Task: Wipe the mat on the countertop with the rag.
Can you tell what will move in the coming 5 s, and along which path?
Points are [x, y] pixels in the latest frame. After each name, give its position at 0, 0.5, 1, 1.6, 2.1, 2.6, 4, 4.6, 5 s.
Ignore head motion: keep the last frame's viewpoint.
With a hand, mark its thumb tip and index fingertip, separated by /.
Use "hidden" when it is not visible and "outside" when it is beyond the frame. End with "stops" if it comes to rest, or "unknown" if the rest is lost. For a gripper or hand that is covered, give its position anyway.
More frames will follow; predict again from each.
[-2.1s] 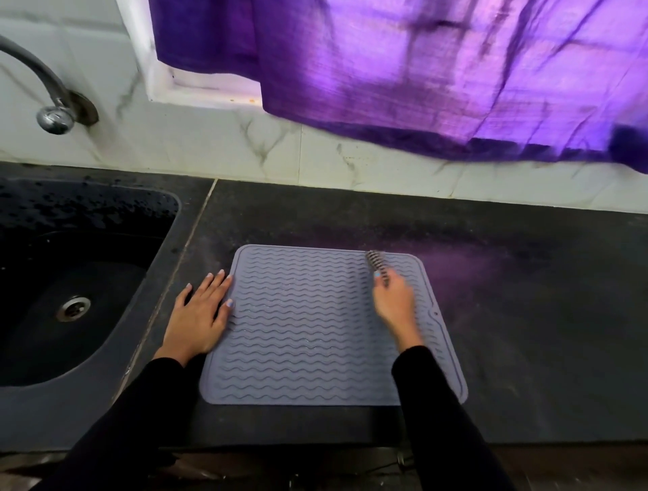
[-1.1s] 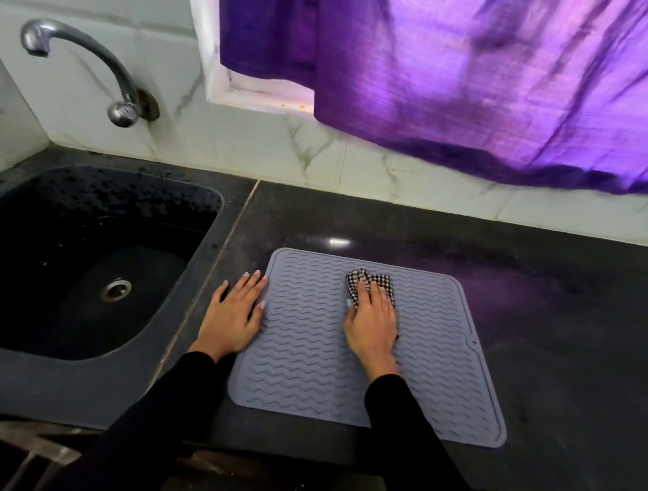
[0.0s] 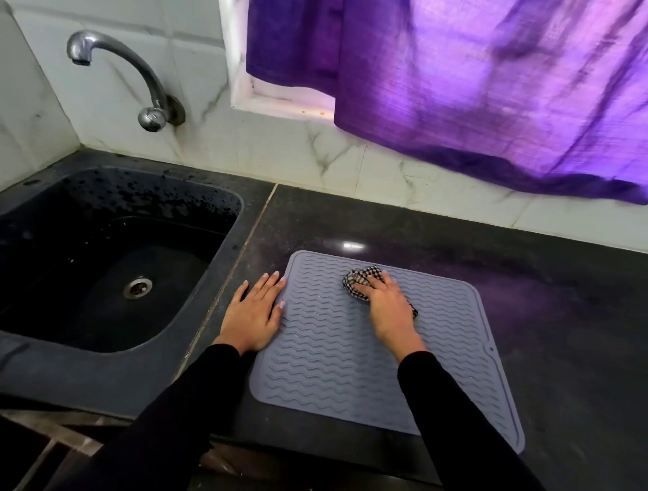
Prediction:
black and white checkered rag: [367, 284] [335, 284] [364, 292] [323, 306] [355, 297] [342, 330] [349, 358] [389, 324] [367, 345]
left hand: [282, 302]/[283, 275] [280, 301]/[285, 274] [277, 302]/[287, 275] [276, 302]/[285, 274] [280, 303]/[286, 275] [282, 304]/[286, 276] [286, 314]/[281, 284] stops
right hand: [381, 295]/[356, 273] [341, 302]/[324, 274] [369, 303]/[358, 284] [318, 314]/[304, 291] [354, 310]/[352, 286] [365, 355]/[331, 327] [323, 387]/[331, 361] [378, 336]/[389, 313] [345, 354]/[355, 330]

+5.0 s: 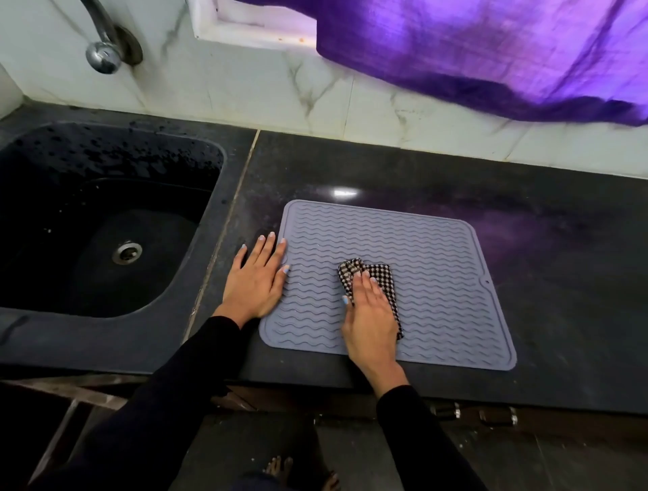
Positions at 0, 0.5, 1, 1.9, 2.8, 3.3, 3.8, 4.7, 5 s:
black and white checkered rag: [371, 286] [312, 260] [306, 269] [303, 277] [319, 289] [313, 306] [322, 259] [344, 233] [331, 258]
left hand: [285, 266]/[281, 236] [273, 270]/[277, 241] [271, 270]/[276, 240] [271, 269]/[276, 241] [273, 271]/[275, 243] [267, 270]/[274, 248] [275, 254]/[276, 240] [276, 254]/[275, 229] [280, 252]/[276, 228]
right hand: [349, 297]/[357, 274] [311, 275]/[314, 252] [302, 282]/[295, 264] [314, 276]/[303, 271] [324, 280]/[314, 268] [297, 331]/[286, 308] [324, 271]/[320, 245] [341, 247]/[345, 220] [311, 288]/[314, 264]

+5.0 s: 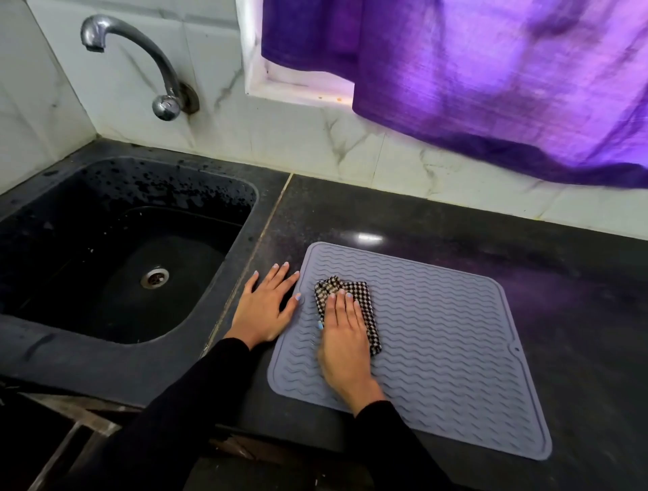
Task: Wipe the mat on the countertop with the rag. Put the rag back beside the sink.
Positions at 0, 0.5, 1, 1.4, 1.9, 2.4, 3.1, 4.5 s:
black and white checkered rag: [348, 306] [420, 264] [386, 295] [375, 286] [180, 269] [111, 187] [100, 150] [100, 149]
left hand: [298, 294]/[297, 269] [300, 294]/[297, 270] [297, 292]/[297, 270] [309, 288]/[317, 302] [156, 252]/[168, 248] [101, 186]/[100, 173] [86, 151]/[78, 145] [306, 297]/[285, 298]
right hand: [325, 336]/[331, 309] [420, 281]/[424, 269] [364, 303]/[372, 282] [402, 277]/[378, 271] [203, 262]/[190, 262] [115, 186]/[124, 181] [114, 148]/[113, 135] [485, 337]/[498, 326]

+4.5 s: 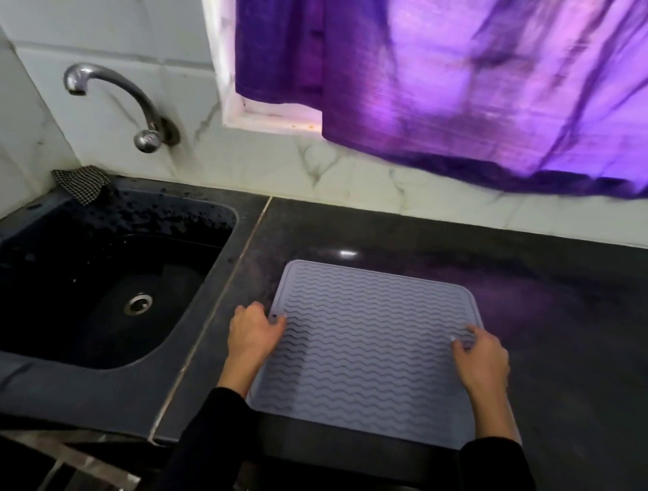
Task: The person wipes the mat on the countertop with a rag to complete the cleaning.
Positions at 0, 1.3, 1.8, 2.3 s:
grey ribbed silicone mat: [379, 350] [295, 231] hidden hidden
left hand: [282, 314]/[263, 316] [273, 294]/[258, 299] unknown
right hand: [455, 343]/[467, 331] [340, 163]/[331, 162] unknown

